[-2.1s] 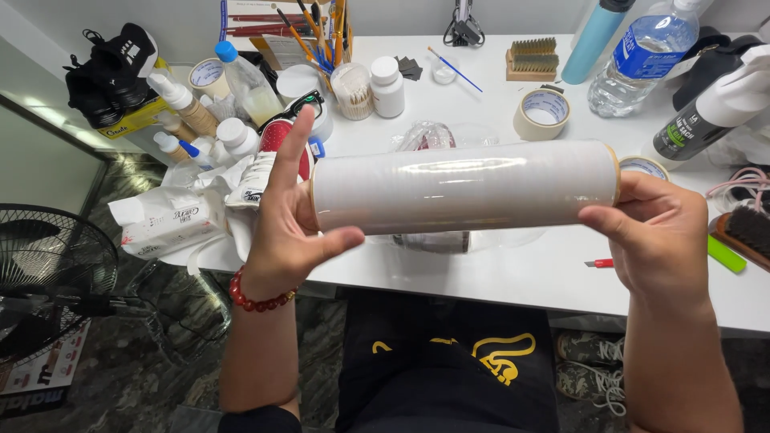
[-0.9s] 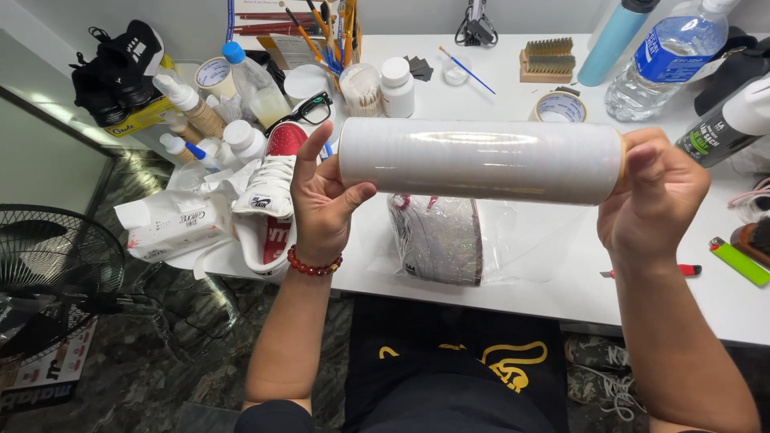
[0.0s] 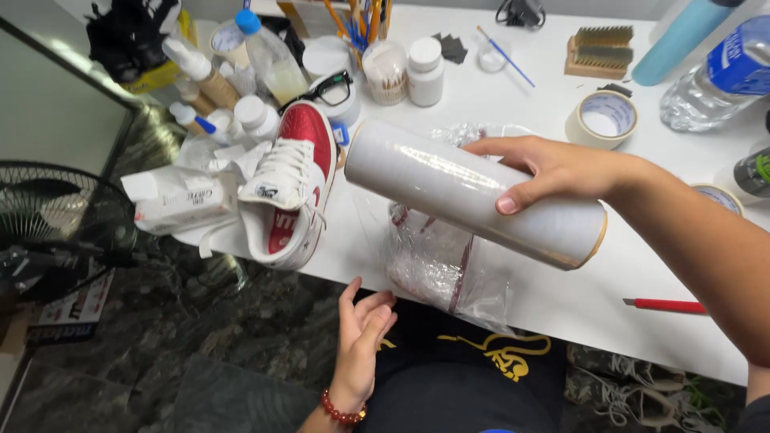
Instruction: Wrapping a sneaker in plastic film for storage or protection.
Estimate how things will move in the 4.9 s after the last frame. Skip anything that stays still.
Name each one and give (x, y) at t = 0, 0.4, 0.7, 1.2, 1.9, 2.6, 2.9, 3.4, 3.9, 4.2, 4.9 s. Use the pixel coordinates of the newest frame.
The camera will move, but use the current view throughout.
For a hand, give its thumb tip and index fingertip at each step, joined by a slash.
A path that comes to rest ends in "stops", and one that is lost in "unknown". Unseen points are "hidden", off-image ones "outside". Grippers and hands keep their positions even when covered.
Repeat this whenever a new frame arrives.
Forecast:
roll of clear plastic film: (474, 195) (472, 170) (488, 159) (458, 167) (506, 242) (546, 214) (539, 192) (551, 200) (565, 191) (576, 193) (551, 267)
white and red sneaker with red laces: (433, 238) (430, 243) (427, 250) (402, 267) (408, 300) (409, 302) (398, 294) (392, 297) (401, 309) (434, 277) (470, 160)
left hand: (377, 309)/(364, 285) (425, 274)/(422, 256) (418, 298)/(408, 273) (386, 324)/(372, 292) (367, 357)/(352, 288) (341, 360)/(341, 282) (325, 342)/(333, 279) (312, 335)/(328, 279) (292, 354)/(324, 295) (314, 319)/(346, 254) (331, 253)/(377, 194)
right hand: (502, 219)/(456, 172) (484, 211)/(436, 139) (481, 215)/(445, 122) (487, 228)/(456, 166) (572, 302)/(511, 261) (609, 274)/(519, 258) (591, 266)/(551, 201) (548, 271)/(585, 181) (557, 248)/(560, 172) (572, 230)/(525, 179) (543, 201)/(492, 201)

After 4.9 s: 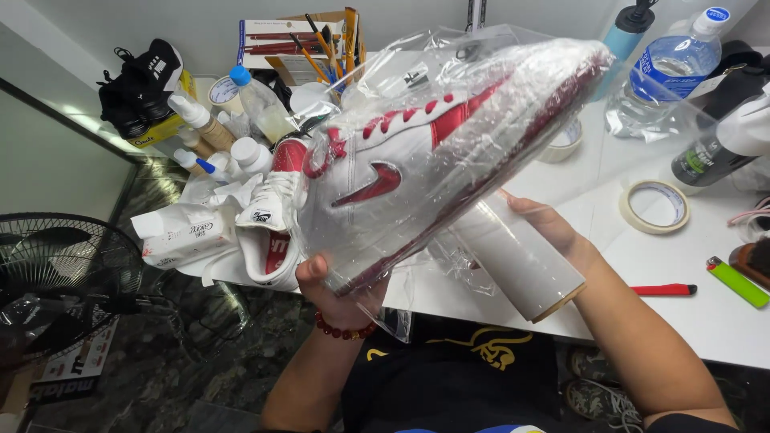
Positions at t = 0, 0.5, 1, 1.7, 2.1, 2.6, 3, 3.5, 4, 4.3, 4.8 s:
roll of clear plastic film: (511, 249) (543, 262) (498, 295) (587, 205) (587, 164) (536, 202) (453, 256) stops
white and red sneaker with red laces: (436, 162) (453, 204) (463, 196) (432, 179) (359, 232) (431, 166) (466, 132) (451, 149) (460, 171) (448, 169) (450, 132)
left hand: (316, 260)/(356, 202) (294, 289)/(350, 221) (310, 246)/(350, 186) (303, 221)/(346, 231) (244, 285)/(278, 233) (318, 215)/(345, 229) (357, 167)/(411, 157) (326, 205)/(388, 184) (354, 260)/(391, 227) (360, 254)/(393, 209) (347, 238)/(394, 190)
right hand: (511, 198)/(467, 203) (483, 232)/(470, 221) (528, 241)/(486, 240) (636, 236)/(607, 190) (652, 225)/(643, 182) (519, 253)/(563, 202) (479, 316)/(510, 288) (562, 145)/(537, 117) (606, 168)/(551, 110) (595, 182)/(532, 76) (532, 272)/(517, 222)

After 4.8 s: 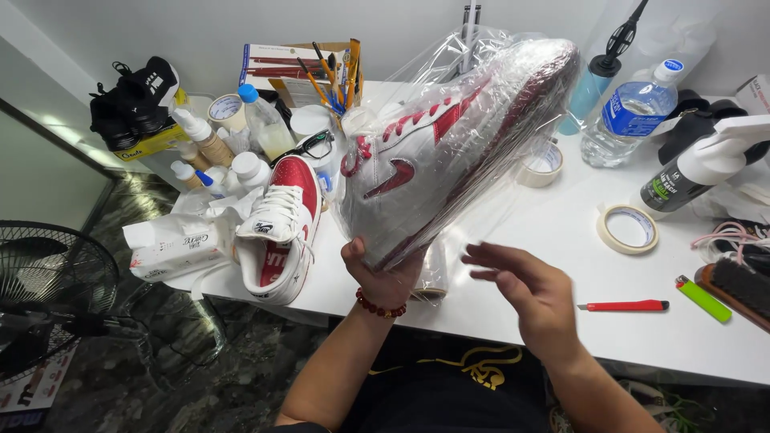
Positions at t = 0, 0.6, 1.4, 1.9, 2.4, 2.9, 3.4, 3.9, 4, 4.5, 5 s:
roll of clear plastic film: (432, 267) (432, 267) (406, 225) (370, 230) (413, 263) (421, 304) (405, 337) (390, 369) (388, 379) (366, 373) (378, 330)
white and red sneaker with red laces: (448, 150) (540, 141) (610, 168) (562, 185) (514, 210) (475, 204) (441, 223) (427, 239) (429, 242) (409, 257) (409, 257)
left hand: (348, 243)/(393, 202) (408, 233)/(412, 185) (416, 227)/(392, 218) (331, 231)/(390, 219) (403, 291)/(422, 237) (372, 304)/(413, 270) (340, 340)/(398, 298) (331, 374)/(384, 321) (334, 383)/(387, 333) (324, 384)/(365, 343) (371, 315)/(406, 297)
right hand: (525, 269)/(509, 230) (608, 102)/(650, 52) (712, 152)/(699, 136) (600, 195)/(679, 185) (490, 256)/(596, 255) (457, 259)/(510, 261) (419, 298)/(431, 305) (431, 346)/(419, 334) (435, 331)/(414, 338) outside/(400, 349) (447, 413)/(418, 305)

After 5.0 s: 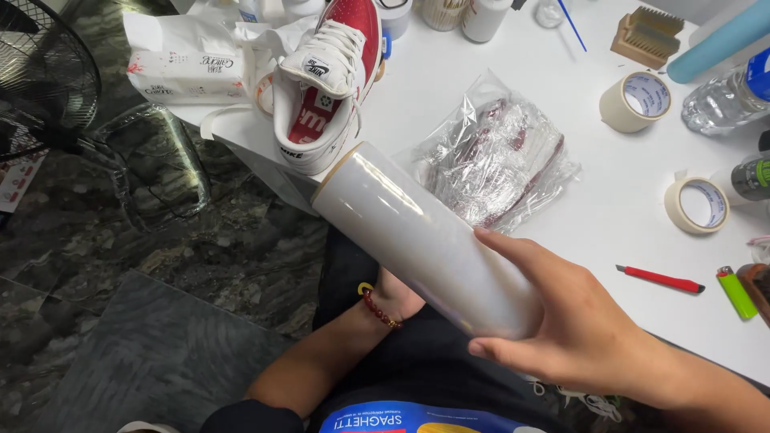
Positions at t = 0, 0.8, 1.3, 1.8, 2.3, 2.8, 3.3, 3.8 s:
roll of clear plastic film: (427, 243) (580, 163) (723, 220) (683, 259) (572, 237) (583, 290) (602, 373) outside
white and red sneaker with red laces: (496, 162) (488, 157) (522, 104) (532, 78) (531, 122) (458, 212) (434, 294) (501, 342)
left hand: (396, 224)/(437, 216) (478, 156)/(534, 160) (450, 132)/(499, 118) (464, 67)/(528, 80) (463, 69)/(502, 117) (471, 132)/(503, 139) (442, 247)/(459, 247) (505, 294)/(477, 305)
right hand: (480, 348)/(482, 228) (611, 303)/(674, 158) (619, 316)/(731, 246) (545, 257)/(647, 233) (553, 287)/(555, 221) (566, 343)/(569, 249) (652, 431)/(587, 330) (589, 386)/(558, 347)

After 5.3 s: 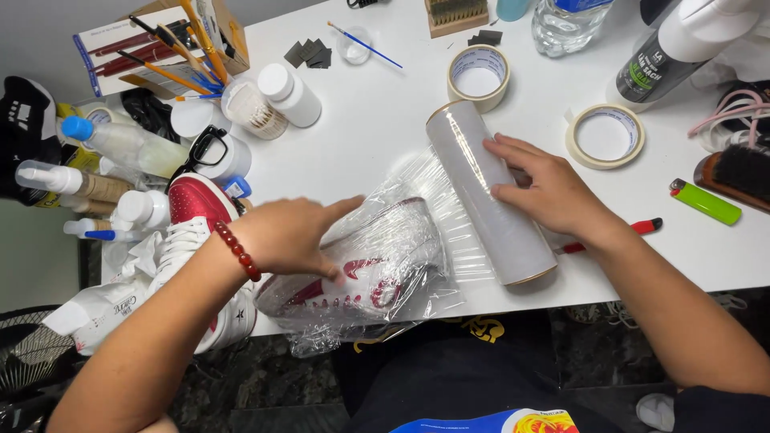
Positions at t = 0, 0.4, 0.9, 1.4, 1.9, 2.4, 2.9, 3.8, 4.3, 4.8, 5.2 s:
roll of clear plastic film: (491, 192) (491, 197) (497, 202) (500, 192) (503, 192) (506, 192) (515, 186) (551, 193) (733, 77) (538, 127) (500, 205)
red utility knife: (638, 229) (593, 242) (510, 248) (505, 259) (500, 268) (495, 277) (635, 247) (615, 269) (602, 285) stops
left hand: (347, 274)/(375, 195) (465, 195)/(518, 160) (488, 182)/(496, 177) (487, 177)/(507, 168) (492, 181)/(519, 167) (499, 179)/(524, 168) (517, 171)/(535, 161) (373, 320)/(368, 245) (370, 325)/(363, 244) (323, 383)/(292, 317) (272, 358)/(224, 321)
right hand: (493, 195)/(485, 139) (619, 246)/(608, 215) (542, 286)/(529, 249) (448, 205)/(449, 203) (449, 204)/(449, 188) (510, 332)/(502, 287) (629, 274)/(638, 258) (573, 255)/(628, 203) outside (561, 95)/(579, 5) (448, 278)/(434, 243)

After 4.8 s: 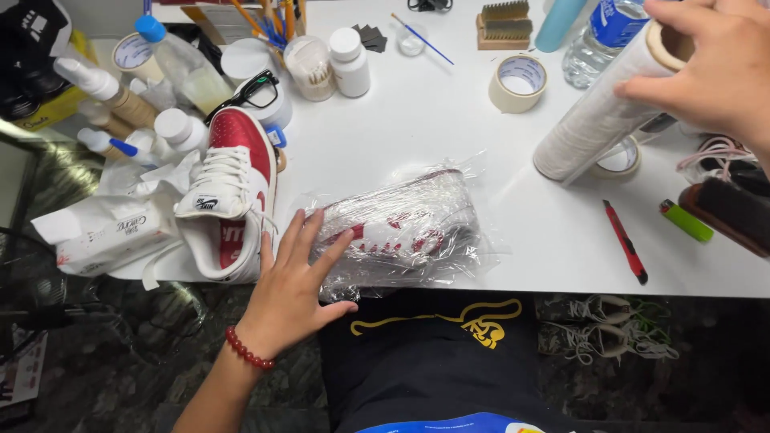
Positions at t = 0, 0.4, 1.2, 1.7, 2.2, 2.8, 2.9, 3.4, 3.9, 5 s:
white and red sneaker with red laces: (387, 231) (387, 231) (419, 117) (415, 117) (404, 119) (293, 110) (288, 109) (323, 171) (365, 220) (418, 303)
left hand: (355, 311)/(352, 232) (313, 275)/(263, 237) (325, 204)/(316, 134) (384, 205)/(324, 141) (365, 183)/(368, 138) (286, 175)/(305, 125) (292, 183)/(306, 131) (344, 236)/(349, 190) (283, 228)/(311, 174) (258, 278)/(301, 256)
right hand: (627, 87)/(661, 16) (517, 210)/(528, 163) (495, 157)/(478, 135) (497, 144)/(467, 143) (514, 140)/(460, 136) (416, 229)/(401, 199) (426, 218)/(407, 185) (475, 163)/(412, 143) (467, 173)/(424, 170) (448, 246)/(442, 238)

